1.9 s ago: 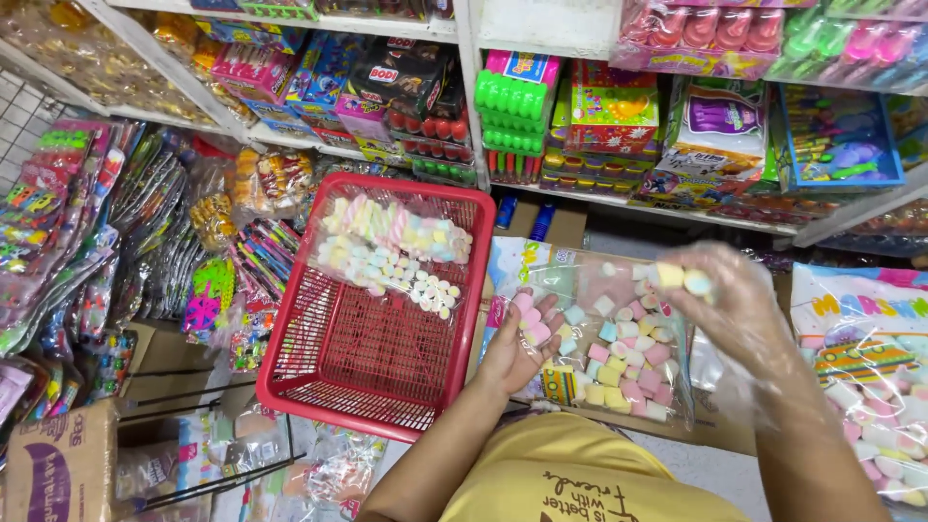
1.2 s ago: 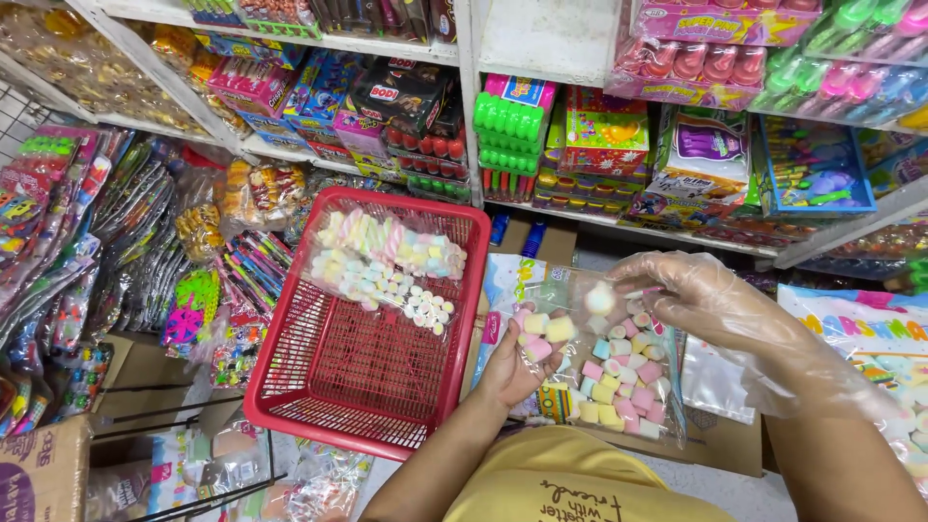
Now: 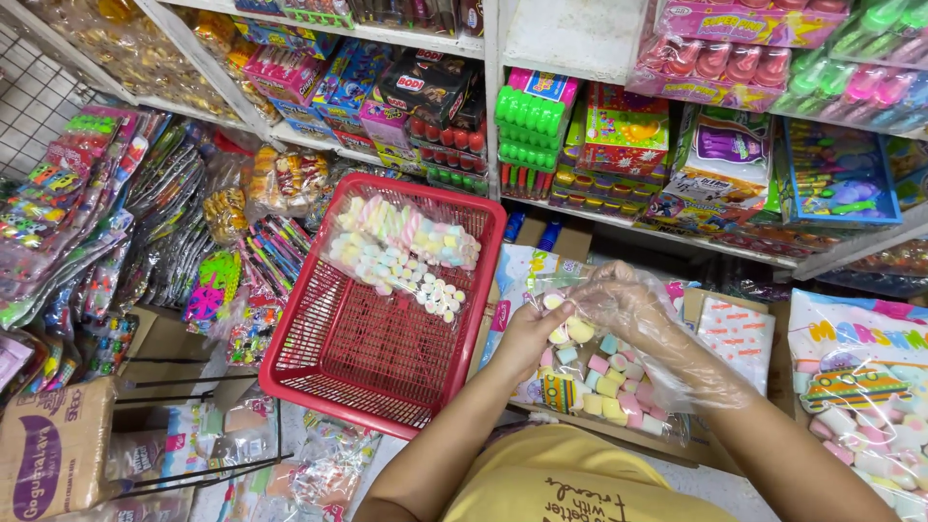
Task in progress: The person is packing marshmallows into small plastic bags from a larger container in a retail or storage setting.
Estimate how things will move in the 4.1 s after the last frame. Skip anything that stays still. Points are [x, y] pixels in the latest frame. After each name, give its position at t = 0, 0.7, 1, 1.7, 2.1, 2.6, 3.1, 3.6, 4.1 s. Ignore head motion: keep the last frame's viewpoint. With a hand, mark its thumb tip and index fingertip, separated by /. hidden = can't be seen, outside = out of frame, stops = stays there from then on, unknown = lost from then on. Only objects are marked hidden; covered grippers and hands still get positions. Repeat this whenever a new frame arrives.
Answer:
small clear plastic bag of marshmallows: [570, 316] [576, 312] [584, 304] [581, 294] [588, 307] [587, 319] [588, 311] [581, 309] [576, 308]
left hand: [558, 315]/[558, 311] [579, 296]/[578, 301] [593, 287]/[579, 292] [589, 271]/[580, 272] [601, 299]/[587, 292] [595, 298]/[584, 307] [590, 303]/[581, 301] [585, 309]/[584, 303] [583, 321]/[573, 298]
right hand: [577, 317]/[573, 301] [598, 303]/[601, 292] [602, 297]/[610, 292] [593, 300]/[603, 292] [596, 322]/[604, 323] [602, 320]/[603, 298] [596, 332]/[600, 311] [611, 317]/[606, 290] [613, 325]/[598, 315]

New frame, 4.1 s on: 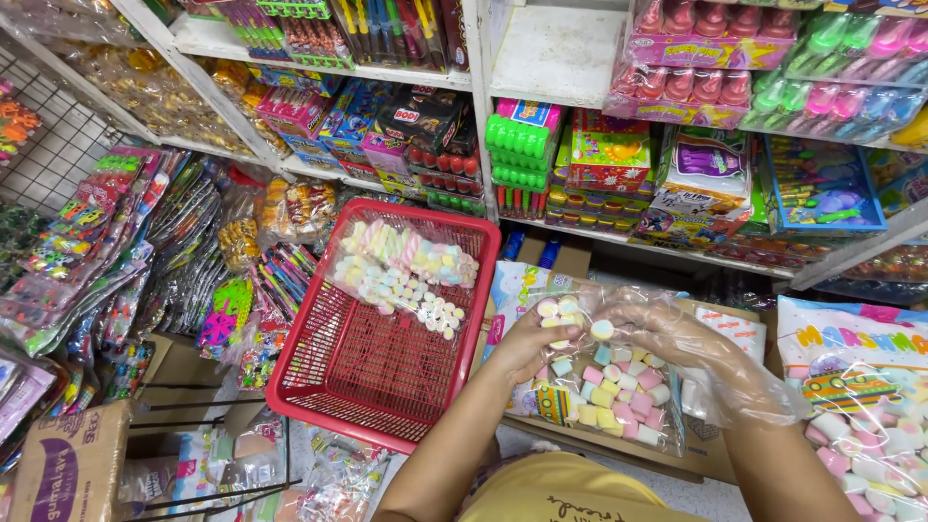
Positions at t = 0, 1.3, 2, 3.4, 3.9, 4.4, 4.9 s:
small clear plastic bag of marshmallows: [568, 318] [571, 318] [470, 306] [485, 335] [517, 333] [552, 330] [572, 332]
left hand: [576, 331]/[567, 310] [572, 319]/[562, 310] [475, 308]/[472, 298] [484, 337]/[492, 327] [516, 337]/[525, 321] [551, 338]/[543, 320] [571, 334]/[557, 319]
right hand: [602, 333]/[589, 324] [595, 355]/[589, 353] [589, 330]/[588, 317] [607, 330]/[611, 326] [590, 342]/[583, 315] [607, 324]/[586, 306] [603, 327]/[590, 318]

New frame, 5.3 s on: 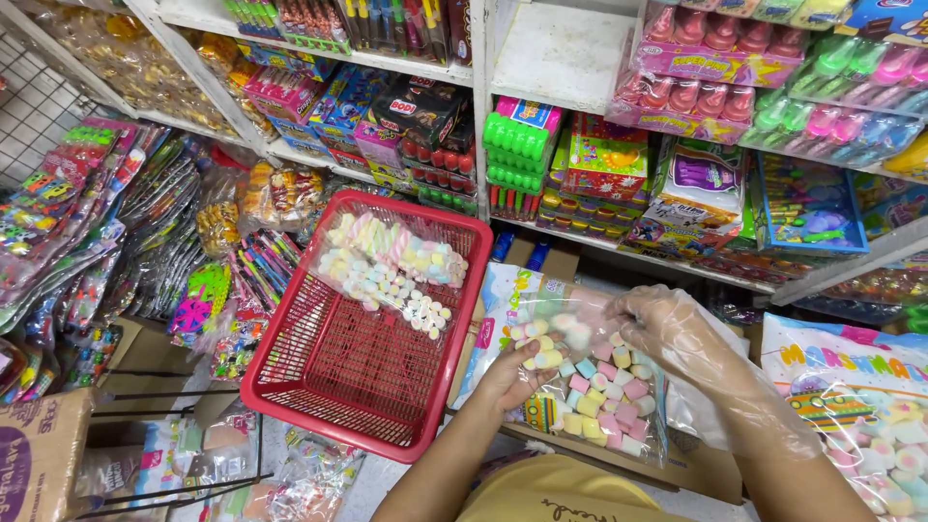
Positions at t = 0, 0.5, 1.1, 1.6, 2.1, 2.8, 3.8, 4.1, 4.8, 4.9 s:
small clear plastic bag of marshmallows: [555, 338] [552, 334] [558, 323] [560, 310] [559, 306] [554, 308] [552, 316] [548, 314] [548, 327] [549, 328]
left hand: [543, 340]/[542, 329] [541, 343]/[545, 335] [561, 332]/[553, 312] [555, 308]/[549, 302] [555, 305]/[543, 301] [556, 304]/[546, 302] [553, 314]/[540, 305] [551, 313]/[535, 306] [553, 327]/[525, 313] [554, 327]/[524, 313]
right hand: [620, 325]/[613, 320] [622, 319]/[592, 309] [592, 343]/[575, 324] [589, 314]/[585, 302] [601, 314]/[594, 304] [574, 329]/[584, 318] [582, 341]/[575, 328] [572, 327]/[564, 315] [581, 335]/[569, 341] [578, 336]/[569, 336]

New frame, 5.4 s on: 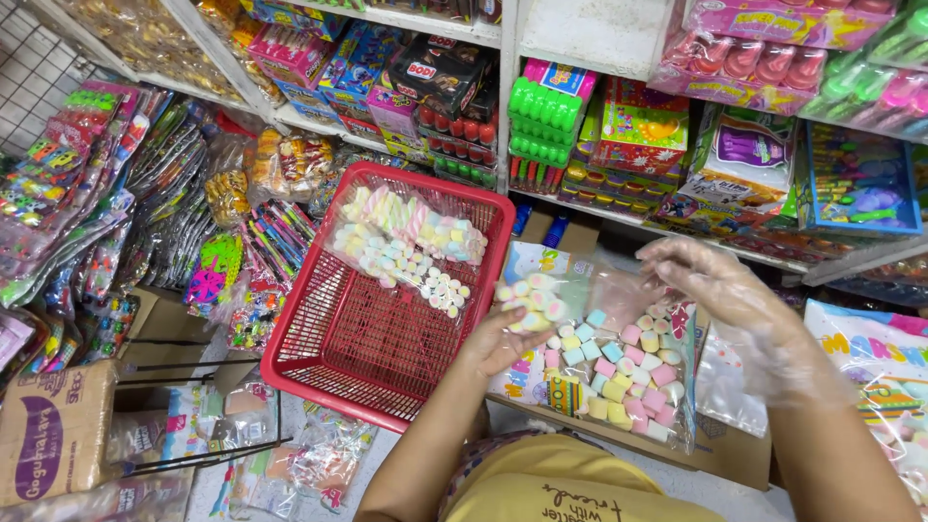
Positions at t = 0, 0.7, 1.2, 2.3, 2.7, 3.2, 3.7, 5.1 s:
small clear plastic bag of marshmallows: [536, 303] [496, 302] [503, 307] [478, 320] [496, 325] [553, 324] [579, 335] [593, 322]
handful of pale blue marshmallows: hidden hidden hidden [626, 329] [609, 319] [624, 312] [618, 325] hidden
left hand: [526, 311]/[533, 293] [492, 308]/[496, 290] [470, 283]/[503, 283] [447, 298]/[483, 303] [464, 296]/[505, 304] [514, 301]/[553, 301] [503, 304]/[570, 293] [568, 316]/[592, 313]
right hand: [660, 270]/[640, 258] [599, 320]/[604, 299] [575, 360]/[574, 307] [603, 336]/[595, 320] [603, 339]/[603, 316] [657, 350]/[621, 294] [661, 321]/[644, 319] [651, 330]/[643, 325]

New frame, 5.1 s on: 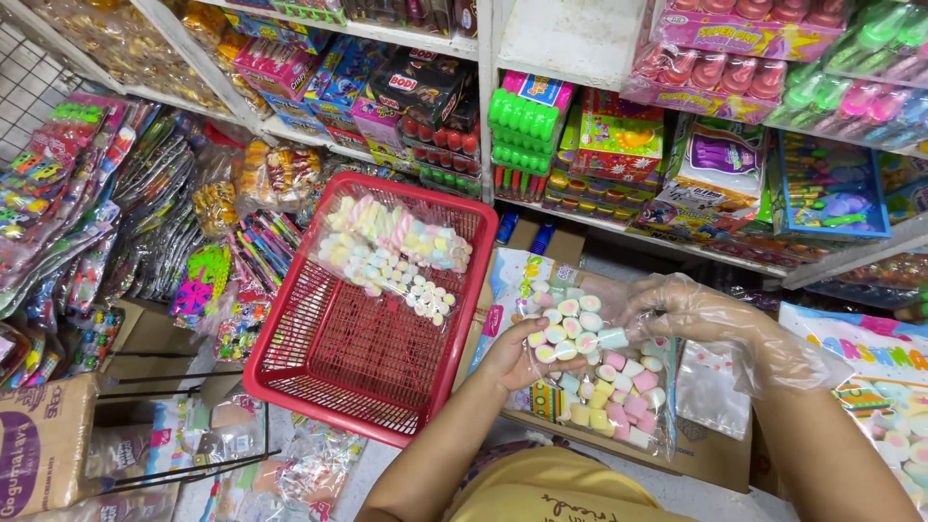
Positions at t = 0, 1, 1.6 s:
small clear plastic bag of marshmallows: [571, 325] [565, 331] [422, 302]
left hand: [547, 319]/[571, 317] [535, 330]/[562, 310] [409, 331]/[399, 265]
right hand: [626, 332]/[619, 327] [627, 333]/[607, 324] [453, 292]/[449, 289]

